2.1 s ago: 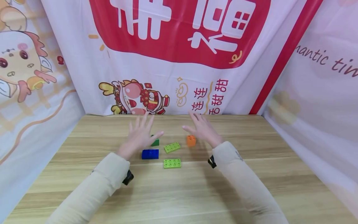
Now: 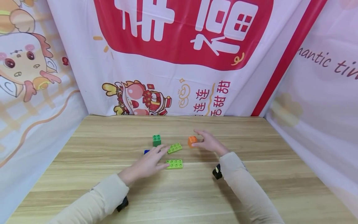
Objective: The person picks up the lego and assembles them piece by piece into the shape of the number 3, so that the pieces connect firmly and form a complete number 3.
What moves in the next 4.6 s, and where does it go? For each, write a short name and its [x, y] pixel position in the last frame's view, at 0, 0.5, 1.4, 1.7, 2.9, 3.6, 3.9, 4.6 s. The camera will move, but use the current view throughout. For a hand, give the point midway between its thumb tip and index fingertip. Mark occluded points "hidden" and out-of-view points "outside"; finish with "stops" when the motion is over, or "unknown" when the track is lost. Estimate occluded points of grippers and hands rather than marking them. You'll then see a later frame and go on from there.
orange square lego brick: [192, 142] [192, 142] [193, 142] [193, 141] [192, 142] [188, 145] [186, 146] [181, 154]
left hand: [168, 155] [167, 161] [166, 164] stops
right hand: [190, 137] [189, 138] [191, 138] [191, 138] [191, 139] [188, 142] [185, 144] [179, 151]

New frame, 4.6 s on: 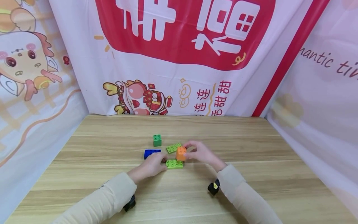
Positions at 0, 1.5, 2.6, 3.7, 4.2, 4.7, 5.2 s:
right hand: [180, 151] [177, 157] [178, 158] [177, 158] [178, 152] [180, 146] [180, 142]

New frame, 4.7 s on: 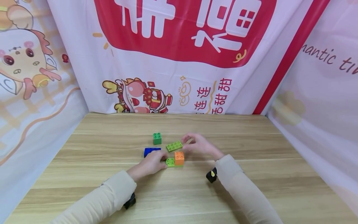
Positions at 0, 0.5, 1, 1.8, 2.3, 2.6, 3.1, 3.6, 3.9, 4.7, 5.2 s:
lime green flat lego plate: [174, 146] [174, 146] [174, 146] [174, 146] [174, 146] [175, 146] [176, 146] [182, 143] [184, 140] [184, 143] [181, 148]
right hand: [179, 144] [180, 140] [179, 141] [177, 143] [176, 144] [176, 144] [177, 145] [184, 143] [186, 142] [186, 144] [184, 149]

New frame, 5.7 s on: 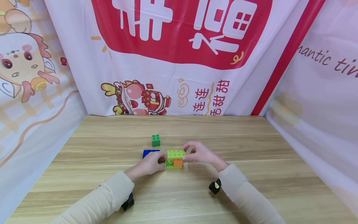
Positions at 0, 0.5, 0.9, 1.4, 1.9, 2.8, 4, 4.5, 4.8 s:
left hand: [164, 164] [164, 165] [164, 165] [164, 165] [164, 165] [164, 165] [164, 164] [164, 164] [162, 157]

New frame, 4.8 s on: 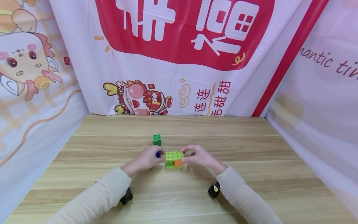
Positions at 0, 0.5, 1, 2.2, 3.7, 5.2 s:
dark green square lego brick: [157, 140] [157, 140] [157, 140] [157, 140] [161, 137] [178, 148]
left hand: [163, 157] [159, 144] [154, 133] [154, 137] [156, 134] [175, 146]

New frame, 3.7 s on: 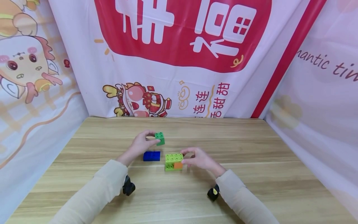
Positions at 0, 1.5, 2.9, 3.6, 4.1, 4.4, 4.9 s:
dark green square lego brick: [160, 139] [177, 149] [179, 153] stops
left hand: [156, 136] [174, 148] [176, 150] stops

